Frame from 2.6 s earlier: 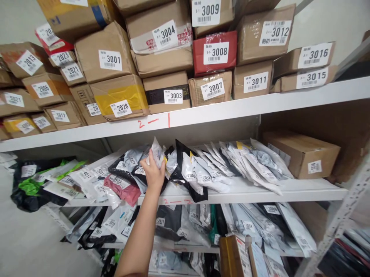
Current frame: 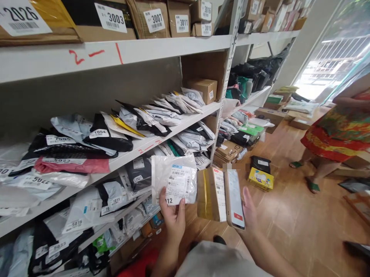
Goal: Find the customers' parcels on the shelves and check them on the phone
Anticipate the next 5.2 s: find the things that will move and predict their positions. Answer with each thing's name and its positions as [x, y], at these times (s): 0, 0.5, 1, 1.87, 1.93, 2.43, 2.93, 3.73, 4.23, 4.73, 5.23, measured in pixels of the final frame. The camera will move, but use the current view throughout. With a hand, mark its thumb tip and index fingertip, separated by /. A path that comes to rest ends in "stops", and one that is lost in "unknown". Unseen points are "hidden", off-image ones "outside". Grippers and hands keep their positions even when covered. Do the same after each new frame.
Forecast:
white plastic mailer labeled 1012: [175, 180] [179, 178] [182, 175] [179, 176] [178, 176] [184, 176] [189, 174] [165, 178] [156, 188] [157, 188] [153, 194]
small cardboard box with yellow tape: [212, 195] [208, 189] [207, 186] [209, 187] [208, 187] [206, 189] [203, 190] [180, 189] [170, 197] [172, 199] [168, 201]
smartphone: [235, 197] [229, 190] [226, 189] [230, 191] [230, 191] [226, 192] [222, 193] [217, 193] [219, 192] [217, 201] [207, 200]
left hand: [181, 199]/[164, 188] [188, 195]/[171, 185] [194, 196]/[174, 181] [190, 201]/[171, 184] [190, 201]/[171, 185] [200, 208]/[180, 184] [204, 208]/[188, 184] [181, 202]/[167, 192] [171, 208]/[159, 199] [172, 209]/[160, 200] [167, 213]/[157, 204]
right hand: [241, 186]/[227, 186] [234, 180]/[222, 181] [236, 178]/[218, 179] [239, 180]/[223, 179] [238, 180]/[223, 179] unknown

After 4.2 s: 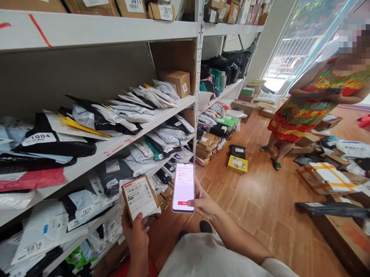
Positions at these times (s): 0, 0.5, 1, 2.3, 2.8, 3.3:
white plastic mailer labeled 1012: [123, 192] [124, 193] [120, 200] [117, 205] [149, 197] [177, 185]
small cardboard box with yellow tape: [140, 199] [142, 200] [138, 204] [135, 207] [162, 201] [186, 195]
smartphone: [184, 188] [186, 195] [176, 196] [169, 204] [179, 198] [201, 190]
left hand: [140, 210]/[128, 203] [141, 212]/[129, 204] [136, 217]/[126, 209] [131, 218]/[124, 211] [163, 211]/[154, 197] [185, 205]/[181, 187]
right hand: [187, 205]/[187, 172] [186, 181]/[185, 186] [179, 198]/[179, 187] [176, 187]/[167, 189] [186, 185]/[177, 186] [207, 180]/[200, 178]

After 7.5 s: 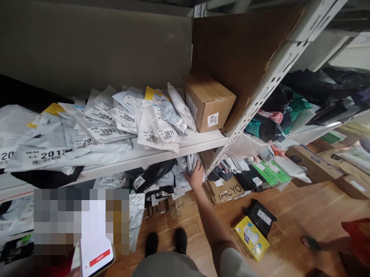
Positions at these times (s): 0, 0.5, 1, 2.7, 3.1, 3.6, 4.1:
white plastic mailer labeled 1012: hidden [138, 219] [129, 215] [119, 217] [78, 230] stops
small cardboard box with yellow tape: hidden [121, 220] [113, 221] [98, 232] [88, 237] [84, 239] [87, 237]
right hand: [187, 174]/[195, 162] [182, 154]/[186, 150] [187, 166]/[186, 161] [111, 229]/[113, 225] [103, 237]/[110, 215] [100, 236]/[108, 215] [101, 236]/[114, 217]

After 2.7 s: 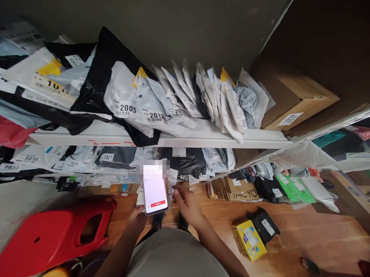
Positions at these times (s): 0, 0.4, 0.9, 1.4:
white plastic mailer labeled 1012: [171, 183] [142, 183] stops
smartphone: [154, 187] [160, 188] [160, 186] [164, 190]
left hand: [145, 204]/[147, 193] [148, 203]/[146, 185] stops
right hand: [177, 191]/[173, 188] [171, 195]/[172, 179] [170, 194]/[171, 179] [169, 194]/[173, 182]

